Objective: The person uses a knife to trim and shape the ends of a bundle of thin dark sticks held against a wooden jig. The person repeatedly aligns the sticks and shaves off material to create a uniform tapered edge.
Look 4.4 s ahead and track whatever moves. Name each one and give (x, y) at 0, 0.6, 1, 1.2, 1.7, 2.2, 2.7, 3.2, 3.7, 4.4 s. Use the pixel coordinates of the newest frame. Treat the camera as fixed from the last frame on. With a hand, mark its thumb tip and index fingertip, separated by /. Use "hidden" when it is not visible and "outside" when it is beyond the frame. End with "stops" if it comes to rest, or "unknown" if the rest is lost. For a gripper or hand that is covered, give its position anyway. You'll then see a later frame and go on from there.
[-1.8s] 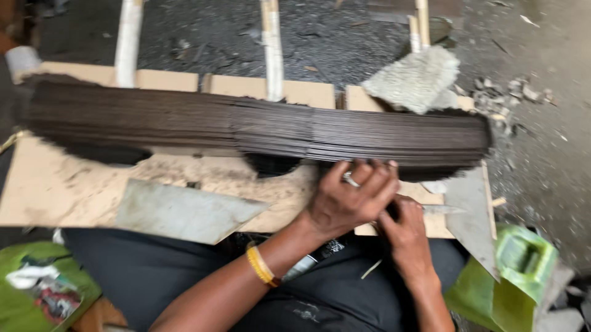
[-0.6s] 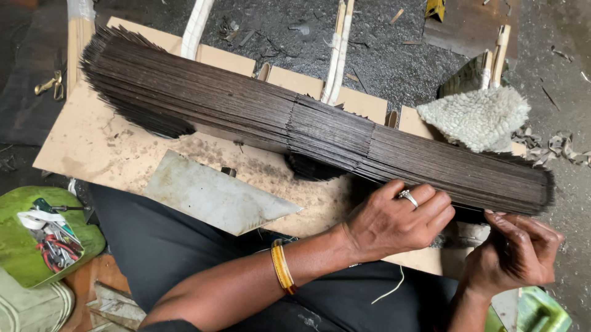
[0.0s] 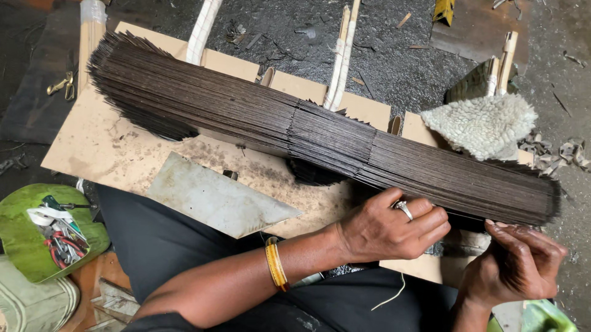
short pale gray angled metal sheet: (218, 197) (218, 197) (218, 197) (218, 197) (220, 205) (311, 268) (373, 292) (294, 238) (277, 225) (270, 221)
short gray angled metal sheet: (510, 316) (510, 316) (510, 316) (510, 316) (510, 316) (510, 316) (510, 316) (565, 287) outside (566, 249)
left hand: (436, 227)/(431, 221) (328, 196)/(350, 184) (313, 176)/(319, 165) (323, 178)/(322, 167) (213, 248)/(235, 182) (289, 268)/(328, 263) (350, 301)/(401, 289) (290, 281)/(326, 215) (368, 255)/(387, 203) (370, 226)/(391, 201)
right hand: (485, 233)/(491, 227) (485, 224)/(483, 222) (489, 223)/(487, 226) (486, 220)/(488, 224) (437, 273)/(440, 256) (408, 288)/(381, 254) (391, 316)/(384, 290) (481, 293)/(545, 296) outside outside

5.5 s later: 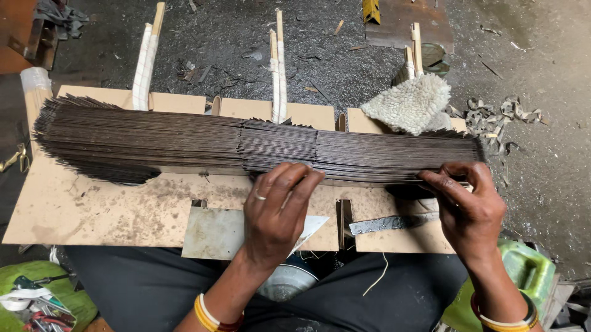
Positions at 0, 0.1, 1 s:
short gray angled metal sheet: (392, 182) (391, 182) (379, 184)
left hand: (307, 183)/(316, 170) (321, 188)/(330, 172) (326, 191)/(326, 185)
right hand: (435, 185)/(427, 170) (428, 188)/(420, 172) (424, 200)/(413, 186)

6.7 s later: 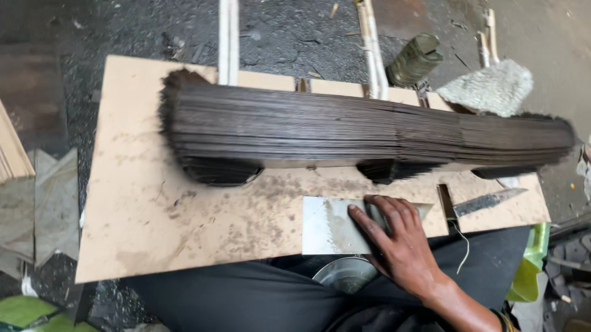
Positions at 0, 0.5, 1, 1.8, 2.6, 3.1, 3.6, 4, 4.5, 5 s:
short pale gray angled metal sheet: (356, 225) (380, 266) (450, 237) (540, 200) stops
long gray tapered metal sheets: hidden hidden hidden (337, 235) (317, 238) (322, 236) (336, 235) (345, 235) (327, 229) (313, 233)
right hand: (368, 249)/(352, 207) (422, 266)/(410, 243) (522, 216)/(533, 200) (546, 207)/(566, 195) (402, 250)/(395, 223) (422, 243)/(413, 225) (441, 228)/(438, 215) (466, 218)/(460, 207) (397, 202)/(384, 201) (398, 206)/(411, 188)

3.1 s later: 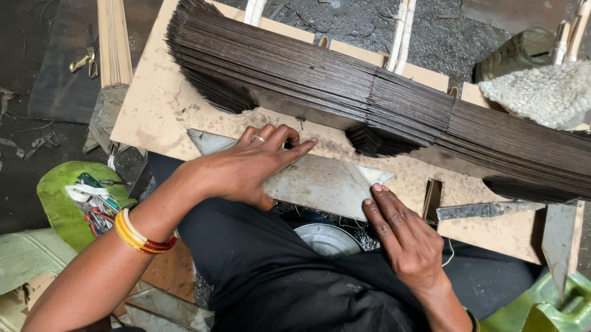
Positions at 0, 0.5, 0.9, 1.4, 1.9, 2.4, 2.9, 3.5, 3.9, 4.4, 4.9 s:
long gray tapered metal sheets: (286, 177) (287, 173) (288, 170) (301, 180) (291, 180) (283, 175) (287, 173) (291, 175) (305, 177) (191, 114) (269, 135)
left hand: (262, 210)/(312, 139) (267, 173)/(291, 142) (263, 163)/(270, 154) (284, 196)/(304, 139) (304, 193)/(322, 144) (283, 209)/(312, 152) (293, 222)/(319, 150) (305, 223)/(319, 149) (294, 219)/(310, 140) (183, 193)/(214, 100) (254, 200)/(254, 97)
right hand: (375, 216)/(368, 195) (380, 198)/(377, 181) (412, 198)/(408, 185) (383, 183)/(375, 180) (380, 185)/(402, 174) (364, 220)/(385, 175) (378, 204)/(378, 180) (384, 204)/(384, 179) (394, 201)/(415, 169) (386, 208)/(393, 183) (367, 219)/(382, 180)

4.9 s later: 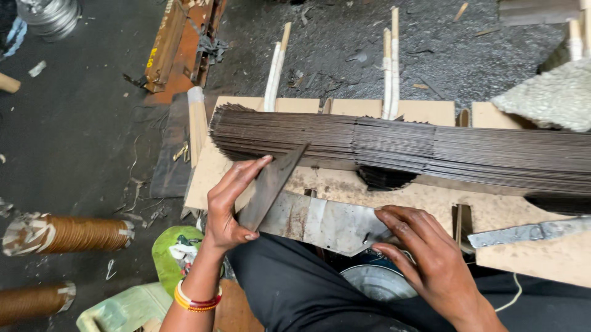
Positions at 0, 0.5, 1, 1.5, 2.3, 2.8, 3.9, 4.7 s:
long gray tapered metal sheets: (270, 187) (310, 207) (314, 210) (300, 218) (252, 200) (226, 198) (287, 209) (316, 220)
long rust-stained tapered metal sheets: (319, 221) (319, 221) (319, 221) (319, 221) (314, 220) (311, 221) (304, 212) (304, 212)
left hand: (256, 238)/(260, 161) (305, 246)/(298, 175) (302, 249)/(298, 180) (287, 253)/(284, 185) (258, 236)/(265, 174) (232, 241)/(237, 167) (286, 249)/(283, 180) (321, 258)/(316, 190)
right hand: (376, 250)/(380, 211) (375, 195)/(366, 167) (379, 197)/(368, 185) (371, 211)/(363, 202) (403, 220)/(393, 210) (406, 224)/(399, 211) (355, 244)/(361, 203) (347, 238)/(354, 200)

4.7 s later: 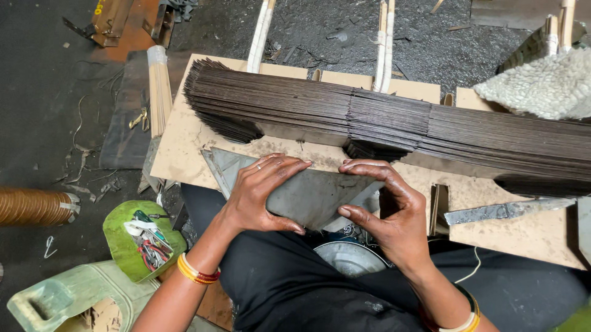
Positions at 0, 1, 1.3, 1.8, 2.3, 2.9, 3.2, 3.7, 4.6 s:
knife with tape-wrapped handle: (510, 210) (510, 210) (510, 210) (510, 210) (510, 210) (510, 210) (516, 199) (482, 232) (473, 174)
long gray tapered metal sheets: (305, 194) (304, 196) (303, 196) (302, 196) (295, 197) (284, 216) (291, 206) (264, 187) (247, 160)
left hand: (306, 233)/(306, 163) (305, 233)/(308, 166) (302, 233)/(307, 167) (305, 233)/(309, 168) (314, 222)/(312, 180) (320, 222)/(336, 210) (305, 211)/(328, 206) (279, 194)/(294, 179) (247, 165)/(252, 145)
right hand: (338, 213)/(348, 174) (387, 216)/(399, 141) (385, 219)/(398, 145) (375, 214)/(392, 149) (389, 210)/(401, 166) (408, 232)/(406, 222) (482, 236)/(463, 200) (493, 263)/(476, 232) (495, 177)/(521, 186)

